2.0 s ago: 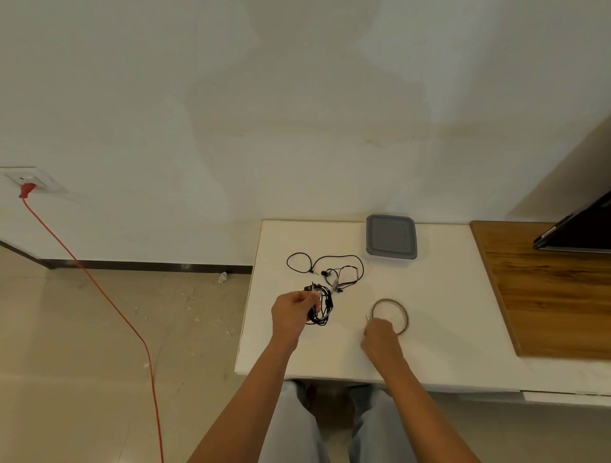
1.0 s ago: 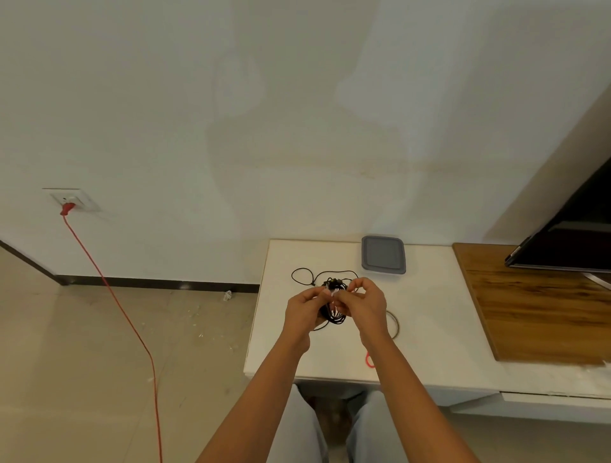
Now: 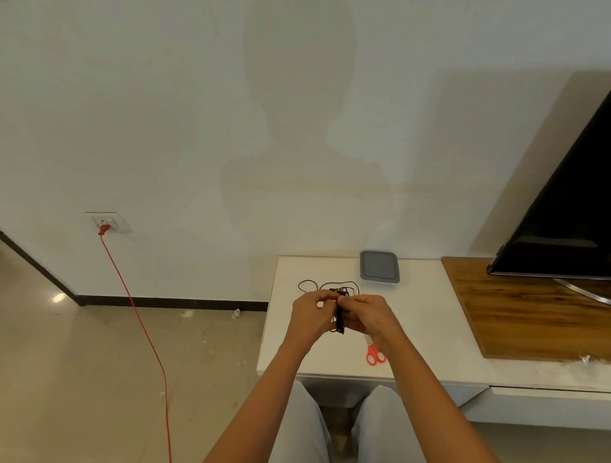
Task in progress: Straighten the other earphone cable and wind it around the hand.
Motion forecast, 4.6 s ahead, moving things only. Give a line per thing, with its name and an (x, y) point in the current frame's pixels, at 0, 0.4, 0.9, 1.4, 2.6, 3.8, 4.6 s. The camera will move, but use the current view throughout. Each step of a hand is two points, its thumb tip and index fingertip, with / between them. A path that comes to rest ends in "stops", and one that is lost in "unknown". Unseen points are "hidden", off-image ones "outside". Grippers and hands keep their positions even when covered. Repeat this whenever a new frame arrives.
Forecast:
coiled black earphones: (339, 313) (337, 316) (342, 320) (336, 304) (339, 316) (309, 325) (296, 345)
black earphones with silver inline remote: (325, 286) (325, 286) (325, 286) (325, 286) (325, 286) (325, 286) (332, 298)
left hand: (329, 298)/(337, 297) (335, 307)/(335, 303) (335, 312)/(334, 306) (329, 297)/(334, 308) (327, 301)/(327, 312) (299, 324)/(298, 326) (314, 317)/(314, 300)
right hand: (339, 298)/(337, 301) (338, 304)/(332, 308) (337, 308)/(337, 315) (333, 318)/(336, 309) (334, 303)/(336, 305) (332, 322)/(333, 310) (330, 321)/(330, 321)

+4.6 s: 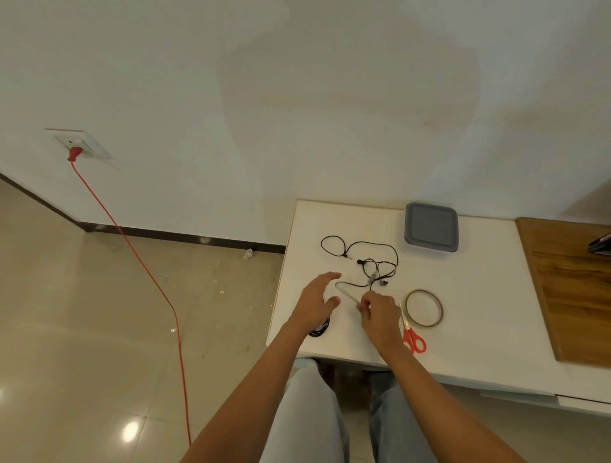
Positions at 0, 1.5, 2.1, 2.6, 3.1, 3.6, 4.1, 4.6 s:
black earphones with silver inline remote: (366, 268) outside (416, 438) outside outside (387, 400) (383, 339) (520, 444)
left hand: (342, 296)/(342, 272) (340, 272)/(326, 336) (386, 290)/(415, 329) (454, 383)/(468, 384) (368, 264)/(426, 279) (434, 259)/(483, 254) (376, 239)/(400, 242) (402, 282)/(377, 284)
right hand: (360, 299)/(362, 300) outside (439, 338)/(434, 316) (452, 335)/(435, 341) unknown

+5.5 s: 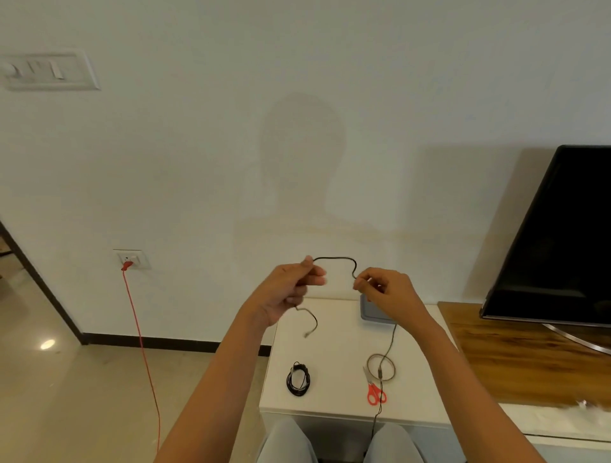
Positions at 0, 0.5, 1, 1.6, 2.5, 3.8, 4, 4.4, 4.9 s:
black earphones with silver inline remote: (347, 261) (346, 293) (307, 266) (332, 296) (297, 255) (297, 253) (289, 247) (275, 242) (257, 233)
left hand: (311, 255)/(323, 273) (333, 277)/(342, 285) (246, 235)/(261, 249) (335, 280)/(323, 297) (272, 231)/(281, 256) (309, 262)/(281, 255) (299, 256)/(270, 249) (287, 249)/(259, 246) (268, 239)/(238, 238)
right hand: (356, 280)/(354, 287) (335, 278)/(332, 289) (367, 291)/(364, 298) (339, 281)/(326, 286) (338, 300)/(334, 304) (339, 305)/(335, 321) (342, 316)/(333, 312) (344, 328)/(336, 301) (351, 327)/(344, 338)

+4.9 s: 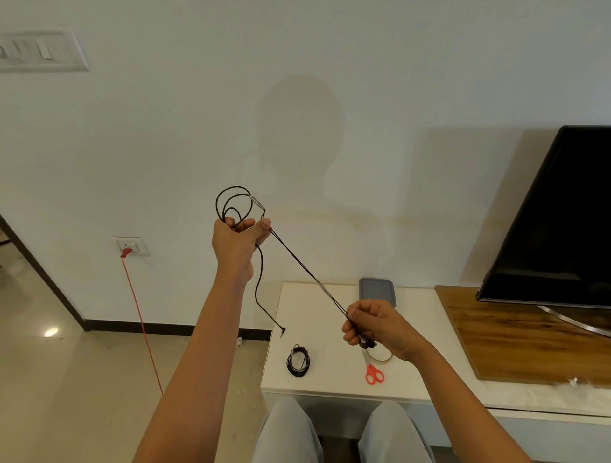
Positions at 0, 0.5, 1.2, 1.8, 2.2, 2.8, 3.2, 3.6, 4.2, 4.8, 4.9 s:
black earphones with silver inline remote: (256, 217) (256, 217) (282, 228) (311, 248) (327, 253) (318, 263) (336, 244) (345, 244) (354, 240) (337, 256) (334, 260)
left hand: (266, 222)/(236, 222) (266, 224)/(237, 222) (296, 234)/(270, 229) (295, 232)/(303, 245) (311, 243)/(319, 245) (319, 252)/(321, 253) (307, 245)/(317, 256) (325, 248)/(324, 270) (328, 248)/(332, 268) (327, 236)/(336, 243) (330, 236)/(340, 244)
right hand: (350, 309)/(343, 319) (350, 315)/(350, 331) (348, 322)/(349, 308) (357, 282)/(350, 280) (339, 262)/(336, 255) (334, 248)/(327, 244) (374, 253)/(365, 247) (367, 241)/(356, 242) (374, 238)/(364, 239) (341, 275)/(332, 264) (338, 261)/(327, 251)

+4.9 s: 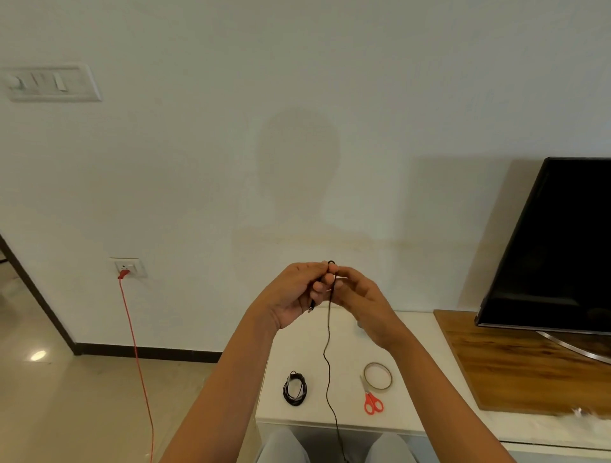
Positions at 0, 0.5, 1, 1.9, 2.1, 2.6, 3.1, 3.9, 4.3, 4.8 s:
black earphones with silver inline remote: (331, 284) (333, 289) (324, 294) (315, 271) (308, 272) (332, 299) (303, 271) (312, 275) (309, 288) (314, 283)
left hand: (327, 261)/(337, 269) (322, 256)/(335, 261) (318, 268)/(328, 273) (307, 248)/(320, 254) (305, 256)/(318, 257) (331, 285)/(346, 296) (301, 258)/(314, 259) (307, 264)/(322, 262) (308, 282)/(320, 275) (311, 271)/(328, 272)
right hand: (335, 286)/(324, 276) (329, 284)/(322, 298) (331, 296)/(327, 320) (325, 303)/(319, 323) (325, 325)/(321, 346) (332, 265)/(335, 269) (320, 328)/(315, 352) (324, 313)/(319, 338) (329, 282)/(326, 301) (326, 280)/(324, 296)

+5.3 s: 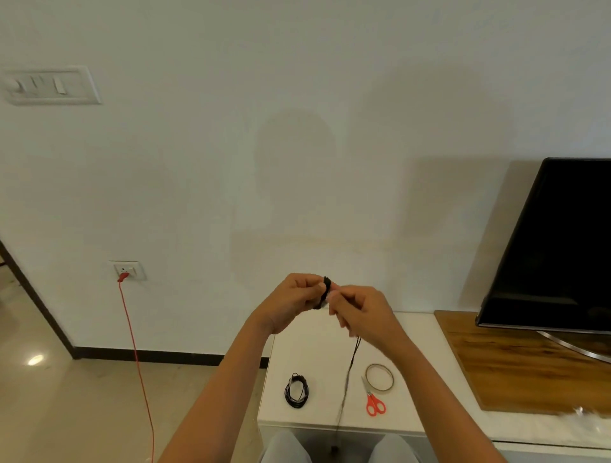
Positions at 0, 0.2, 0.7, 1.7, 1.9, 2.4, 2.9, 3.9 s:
black earphones with silver inline remote: (325, 293) (333, 292) (314, 264) (322, 287) (317, 282) (325, 283) (337, 300) (340, 308)
left hand: (327, 287)/(335, 297) (332, 290)/(345, 299) (308, 255)/(323, 258) (312, 264)/(314, 282) (304, 261)/(306, 276) (310, 274)/(318, 286) (318, 261)/(337, 288) (329, 288)/(337, 301)
right hand: (331, 289)/(331, 312) (333, 264)/(338, 284) (323, 298)/(320, 314) (335, 292)/(327, 295) (331, 288)/(324, 293) (340, 282)/(333, 285) (342, 281)/(335, 285) (341, 292)/(339, 289)

